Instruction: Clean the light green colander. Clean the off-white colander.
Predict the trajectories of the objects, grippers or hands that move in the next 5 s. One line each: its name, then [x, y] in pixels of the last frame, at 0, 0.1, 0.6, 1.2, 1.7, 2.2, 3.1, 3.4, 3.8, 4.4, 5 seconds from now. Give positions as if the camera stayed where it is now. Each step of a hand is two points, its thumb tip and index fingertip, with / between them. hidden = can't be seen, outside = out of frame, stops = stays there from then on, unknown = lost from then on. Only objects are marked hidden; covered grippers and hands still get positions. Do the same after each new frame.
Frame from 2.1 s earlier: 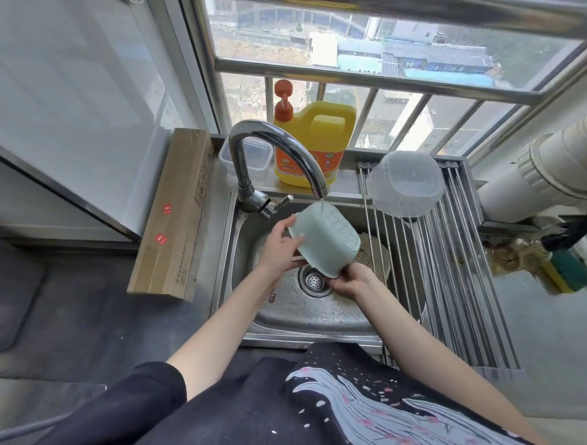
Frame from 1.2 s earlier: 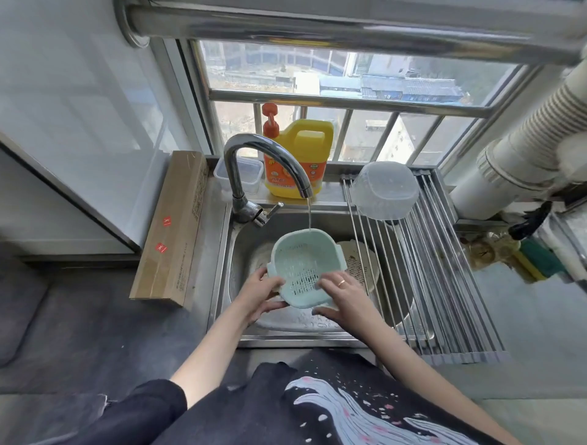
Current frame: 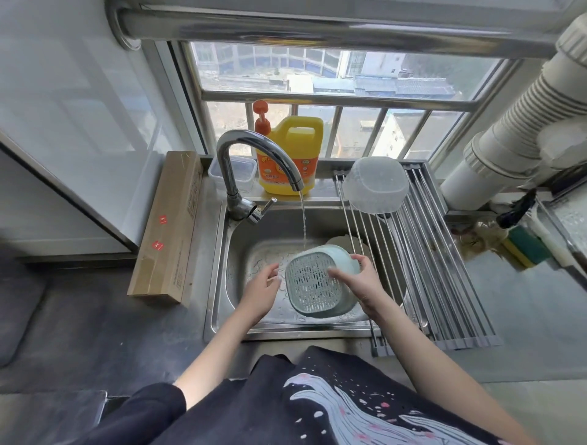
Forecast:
light green colander: [321, 282] [318, 273] [323, 281] [327, 267] [364, 254] [394, 229] stops
off-white colander: [350, 249] [350, 249] [350, 249] [350, 249] [350, 249] [350, 249] [342, 260] [336, 257] [303, 246] [296, 260] [315, 253]
left hand: [279, 277]/[279, 263] [280, 281]/[280, 266] [290, 300]/[286, 257] [288, 266]/[288, 269] [330, 245]/[333, 250] [376, 226]/[360, 218] [269, 305]/[274, 302] [277, 295]/[279, 295] [291, 277]/[292, 277] [265, 260]/[266, 266] [281, 261]/[289, 264]
right hand: [328, 269]/[347, 258] [327, 267]/[347, 255] [340, 305]/[344, 262] [348, 260]/[339, 294] [389, 243]/[380, 248] [420, 225]/[416, 232] [332, 294]/[336, 268] [333, 285]/[326, 288] [297, 284]/[291, 279] [319, 238]/[318, 243] [329, 219]/[331, 212]

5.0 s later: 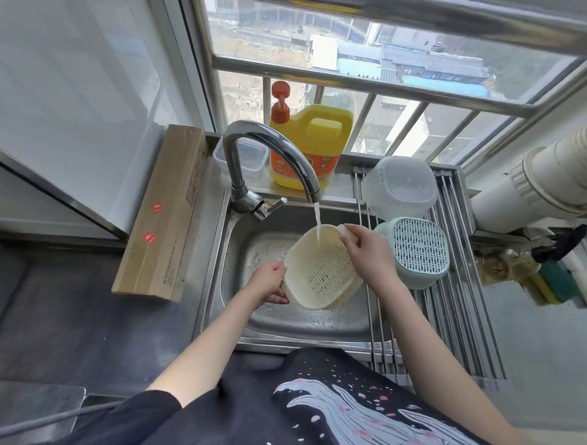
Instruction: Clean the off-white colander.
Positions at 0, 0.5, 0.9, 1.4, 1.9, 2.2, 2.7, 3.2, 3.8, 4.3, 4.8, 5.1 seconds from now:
off-white colander: [323, 267] [337, 241] [322, 228] [319, 229] [309, 249] [302, 259] [311, 269] [335, 265] [347, 229] [336, 219] [307, 243] [307, 250]
left hand: [284, 266]/[292, 271] [301, 244]/[302, 232] [293, 232]/[294, 207] [301, 223]/[303, 211] [280, 227]/[277, 216] [276, 233]/[278, 228] [273, 248]/[276, 247] [302, 276]/[296, 270] [312, 205]/[308, 214] [319, 202]/[309, 196] [300, 198]/[300, 203] [287, 211]/[291, 206]
right hand: [343, 231]/[346, 221] [371, 220]/[372, 208] [355, 229]/[361, 224] [341, 239]/[345, 239] [342, 244]/[345, 236] [327, 252]/[324, 247] [344, 253]/[341, 247] [358, 227]/[359, 218] [377, 229]/[389, 207] [358, 237]/[363, 234] [329, 261]/[325, 250] [344, 269]/[330, 262]

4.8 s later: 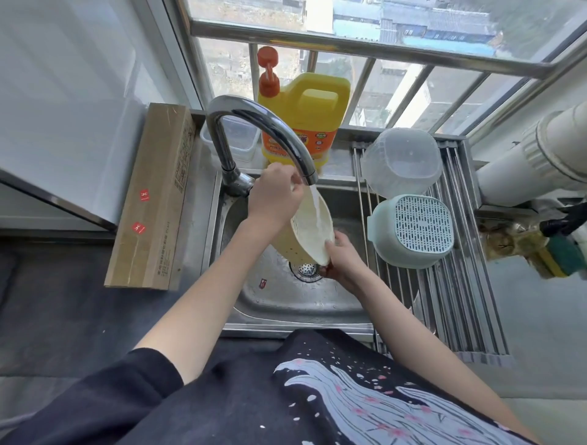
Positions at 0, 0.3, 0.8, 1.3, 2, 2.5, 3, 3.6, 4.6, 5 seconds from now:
off-white colander: [305, 228] [304, 235] [333, 259] [351, 218] [322, 236] [321, 248] [297, 234] [312, 239] [319, 233] [312, 251]
left hand: [295, 180]/[295, 186] [282, 194]/[286, 188] [296, 250]/[299, 241] [314, 199]/[308, 205] [308, 196]/[314, 197] [312, 205]/[289, 230] [295, 211]/[299, 214] [307, 263]/[320, 238] [291, 216]/[304, 228] [279, 204]/[298, 218]
right hand: [328, 243]/[324, 233] [343, 252]/[330, 245] [374, 240]/[368, 234] [379, 224]/[394, 203] [361, 250]/[346, 239] [357, 262]/[371, 263] [333, 258]/[323, 258] [324, 221]/[309, 236] [346, 228]/[363, 208] [342, 211]/[334, 230]

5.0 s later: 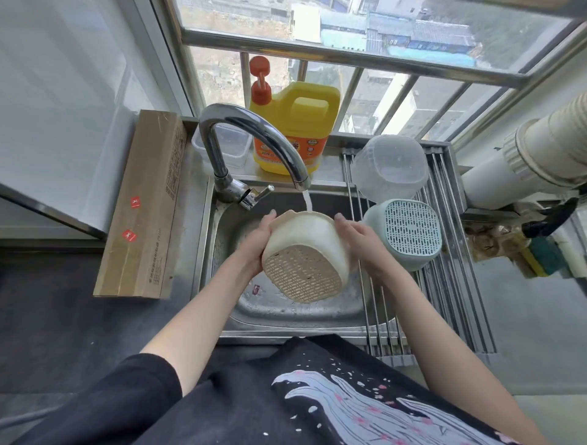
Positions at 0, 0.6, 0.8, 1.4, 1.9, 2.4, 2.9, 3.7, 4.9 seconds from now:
off-white colander: [305, 256] [307, 240] [302, 242] [321, 228] [312, 231] [325, 226] [304, 229] [296, 237] [304, 240]
left hand: [272, 210]/[291, 223] [293, 233]/[300, 242] [282, 225]/[288, 235] [279, 213]/[267, 188] [278, 202]/[298, 210] [288, 192]/[298, 226] [279, 214]/[310, 227] [268, 230]/[295, 246] [261, 216]/[293, 245]
right hand: [334, 216]/[326, 235] [336, 208]/[323, 213] [330, 219]/[322, 220] [331, 255]/[328, 243] [320, 246]/[312, 240] [344, 207]/[331, 207] [351, 197]/[338, 219] [309, 193]/[313, 204] [302, 256]/[325, 257]

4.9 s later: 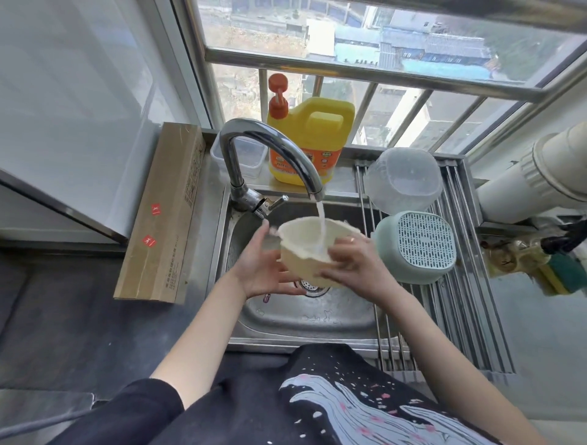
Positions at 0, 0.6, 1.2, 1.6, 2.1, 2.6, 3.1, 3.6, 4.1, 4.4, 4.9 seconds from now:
off-white colander: [316, 250] [317, 250] [334, 274] [323, 274] [325, 286] [328, 276] [323, 268] [314, 281] [320, 266] [330, 267] [341, 274]
chrome faucet handle: [274, 206] [274, 206] [274, 206] [276, 203] [268, 182] [271, 189] [270, 199] stops
left hand: [275, 225]/[305, 254] [282, 274]/[291, 237] [300, 288]/[335, 262] [269, 196]/[284, 201] [265, 190]/[275, 182] [269, 184]/[283, 190] [295, 248]/[287, 264] [283, 241]/[274, 258] [291, 236]/[295, 255] [291, 243]/[299, 260] [313, 235]/[317, 251]
right hand: [315, 265]/[337, 267] [376, 233]/[358, 251] [344, 257]/[343, 276] [334, 266]/[340, 271] [329, 280]/[353, 265] [324, 286]/[368, 245] [348, 301]/[334, 280] [321, 313]/[351, 271] [356, 256]/[342, 266] [358, 263]/[338, 286] [365, 263]/[329, 292]

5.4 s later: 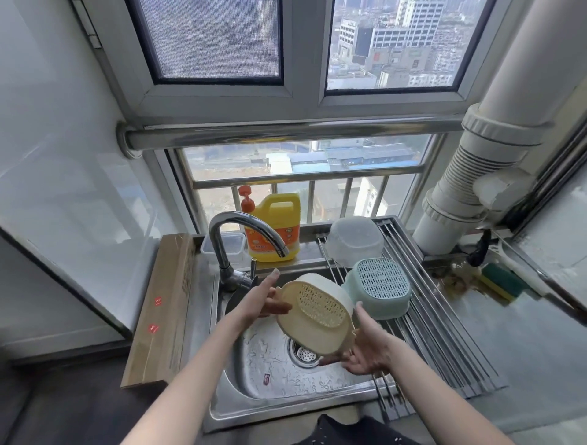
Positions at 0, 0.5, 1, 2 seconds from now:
off-white colander: [316, 314] [318, 319] [365, 344] [404, 349]
left hand: [277, 269]/[293, 302] [298, 307]/[286, 308] [348, 345]/[329, 356] [410, 354]/[365, 320]
right hand: [360, 302]/[326, 338] [331, 309]/[349, 291] [377, 313]/[382, 316] [409, 327]/[413, 300]

